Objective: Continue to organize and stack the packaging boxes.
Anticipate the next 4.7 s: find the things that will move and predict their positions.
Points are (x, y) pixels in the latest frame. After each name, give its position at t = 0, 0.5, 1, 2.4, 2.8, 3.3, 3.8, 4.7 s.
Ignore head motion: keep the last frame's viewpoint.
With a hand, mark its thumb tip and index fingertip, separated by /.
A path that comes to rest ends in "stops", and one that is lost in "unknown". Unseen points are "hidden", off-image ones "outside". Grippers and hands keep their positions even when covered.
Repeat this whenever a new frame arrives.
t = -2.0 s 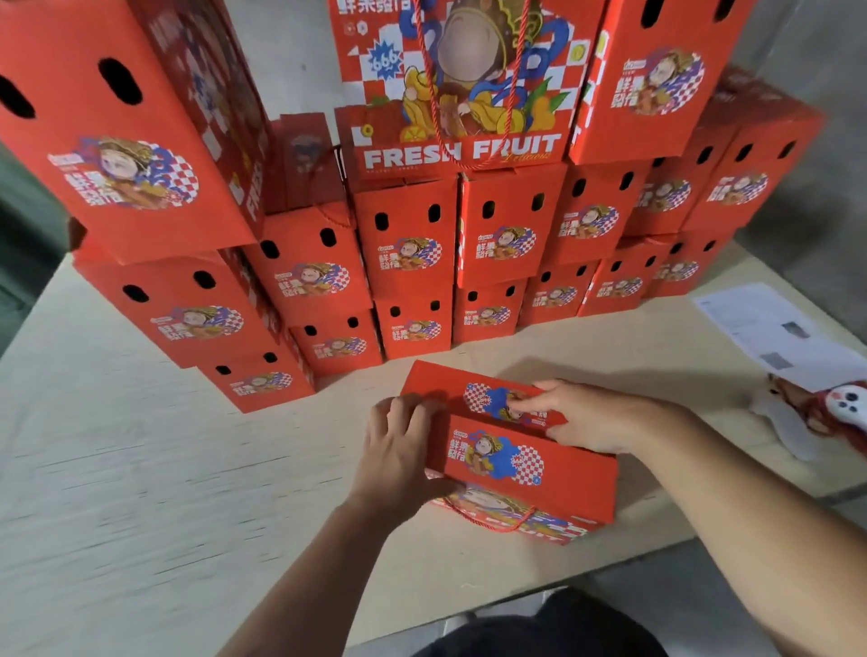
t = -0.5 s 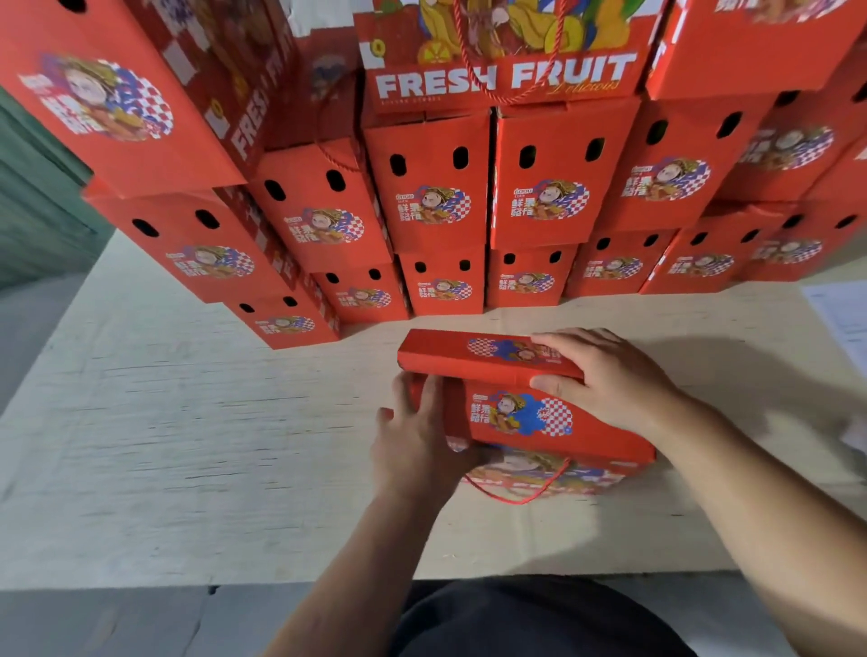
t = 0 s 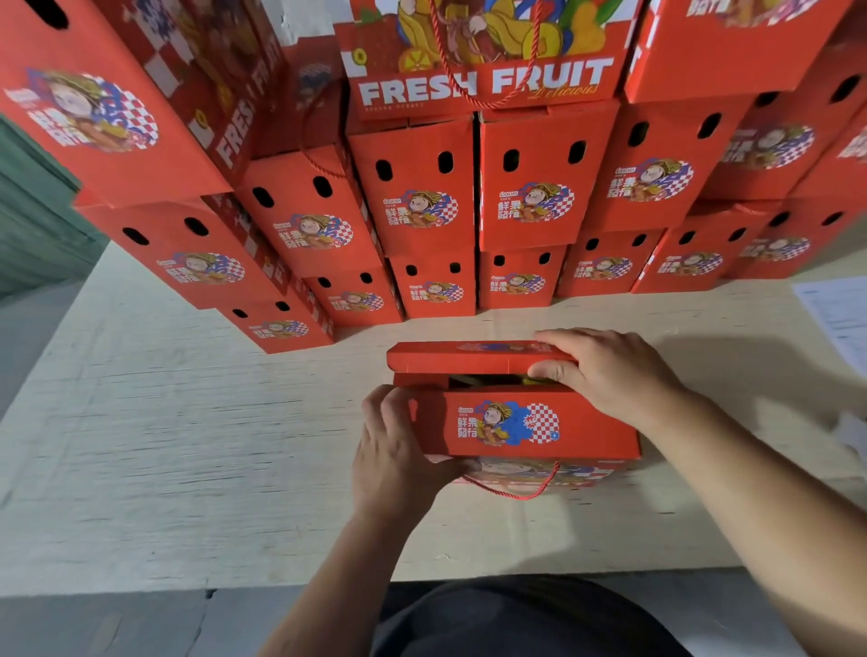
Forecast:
left hand: (483, 467)/(414, 394) (483, 465)/(415, 373) (484, 463)/(402, 374) (480, 416)/(431, 361) (478, 378)/(443, 330) (477, 391)/(448, 336) (479, 407)/(465, 346) (481, 391)/(455, 335)
right hand: (533, 367)/(539, 333) (526, 391)/(530, 320) (531, 382)/(553, 331) (525, 390)/(554, 341) (520, 382)/(528, 317) (521, 416)/(539, 359) (531, 401)/(533, 331) (491, 476)/(515, 402)

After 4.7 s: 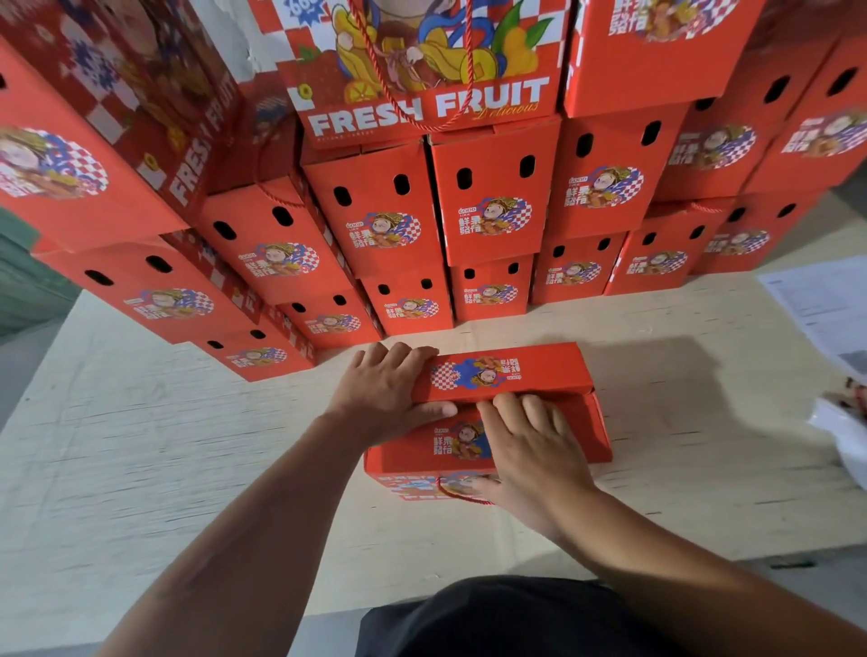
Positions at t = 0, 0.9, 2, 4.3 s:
red fruit gift box with rope handles: (485, 417) (483, 424) (464, 444) outside
left hand: (453, 406)/(427, 351) (454, 390)/(437, 349) (394, 421)/(372, 441) outside
right hand: (469, 491)/(489, 414) (492, 390)/(512, 337) (442, 430)/(429, 432) unknown

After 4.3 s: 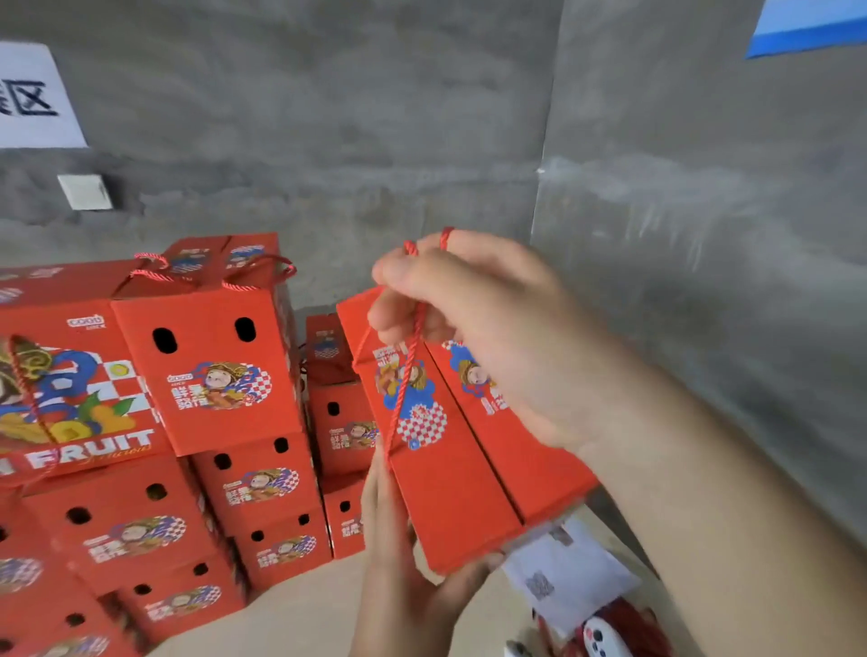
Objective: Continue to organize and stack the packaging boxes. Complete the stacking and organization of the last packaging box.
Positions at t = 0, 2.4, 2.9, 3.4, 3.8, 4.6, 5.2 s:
red fruit gift box with rope handles: (454, 427) hidden hidden hidden hidden hidden (375, 342)

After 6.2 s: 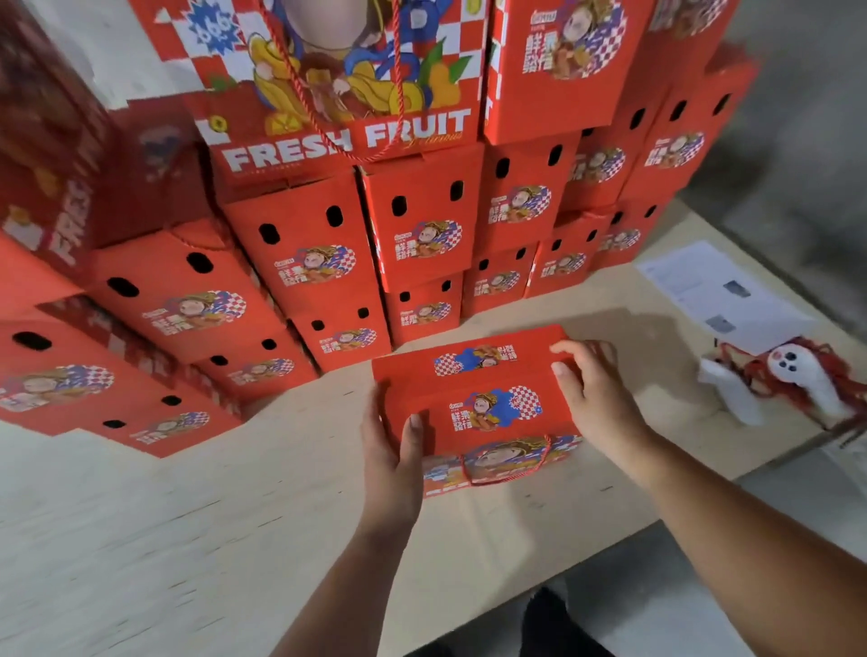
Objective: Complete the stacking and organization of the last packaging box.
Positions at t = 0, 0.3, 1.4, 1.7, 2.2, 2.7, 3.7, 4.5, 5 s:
red fruit gift box with rope handles: (481, 409) (488, 396) (514, 436) (501, 415) (499, 409) (496, 405) (492, 411) (502, 436) (519, 425)
left hand: (415, 411)/(383, 382) (446, 411)/(408, 386) (513, 503)/(468, 458) (503, 476)/(451, 400) (504, 452)/(443, 381) (448, 394)/(421, 363) (463, 391)/(418, 345) (485, 427)/(453, 391) (471, 460)/(465, 373)
right hand: (560, 362)/(554, 347) (548, 362)/(551, 343) (544, 507)/(565, 414) (529, 485)/(531, 357) (519, 439)/(525, 326) (542, 399)/(539, 350) (532, 442)/(532, 373) (505, 387)/(504, 357) (523, 491)/(513, 388)

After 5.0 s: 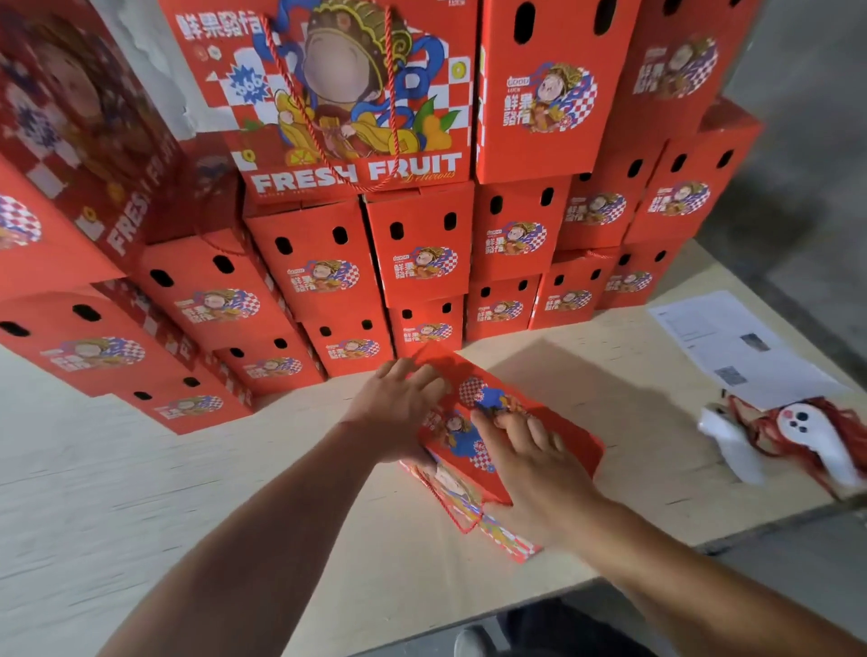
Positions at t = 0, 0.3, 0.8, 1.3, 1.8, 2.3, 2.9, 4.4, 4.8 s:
red fruit gift box with rope handles: (490, 444) (488, 449) (489, 448) (490, 451) (493, 447) (491, 447) (504, 466) (617, 408) (565, 423)
left hand: (437, 470)/(444, 388) (473, 498)/(431, 429) (470, 498)/(449, 409) (473, 506)/(439, 439) (478, 490)/(444, 390) (475, 490)/(439, 403) (434, 449)/(443, 448) (603, 415)/(563, 402) (589, 436)/(552, 425)
right hand: (478, 505)/(481, 405) (501, 503)/(499, 403) (495, 454)/(506, 373) (501, 442)/(525, 435) (494, 431)/(501, 380) (484, 437)/(518, 381) (545, 434)/(529, 403) (624, 253)/(615, 294) (613, 390)/(636, 341)

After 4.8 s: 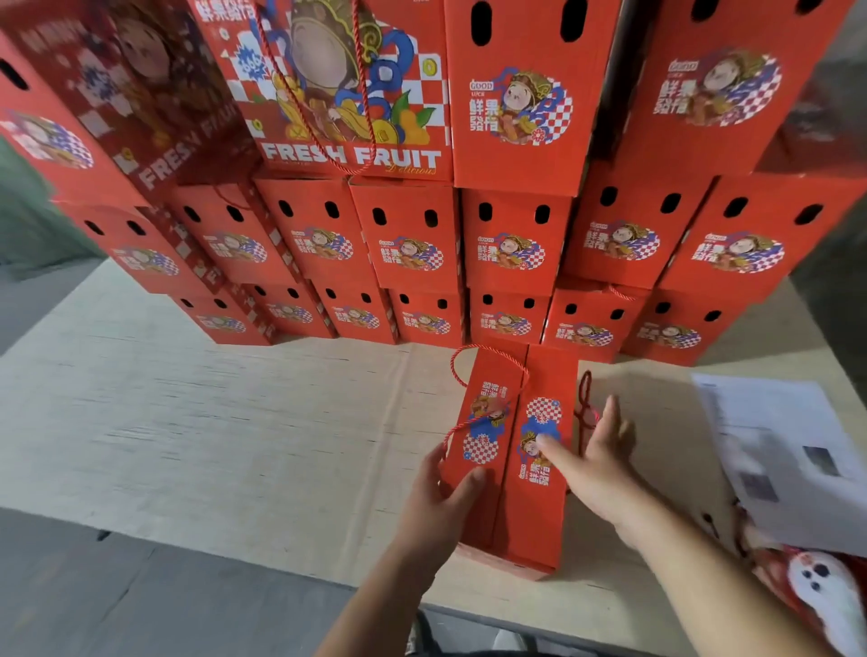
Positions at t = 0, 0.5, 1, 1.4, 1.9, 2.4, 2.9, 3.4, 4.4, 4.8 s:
red fruit gift box with rope handles: (512, 454) (448, 439) (149, 424) (56, 397) (98, 281) (134, 269) (157, 285) stops
red fruit gift box with open flaps: hidden hidden hidden (211, 183) (211, 183) (211, 183) (208, 179) (239, 182) (1, 301) outside
left hand: (485, 470)/(465, 446) (422, 466)/(411, 440) (97, 465)/(112, 442) outside/(21, 402) (49, 291)/(63, 281) (98, 295)/(113, 275) (136, 318)/(153, 273) (138, 319)/(153, 271) outside outside
right hand: (532, 436)/(600, 396) (427, 481)/(468, 440) (131, 471)/(180, 416) (29, 432)/(105, 376) (73, 306)/(117, 270) (62, 292)/(89, 266) (164, 214)/(177, 183) (201, 213)/(210, 199) outside outside

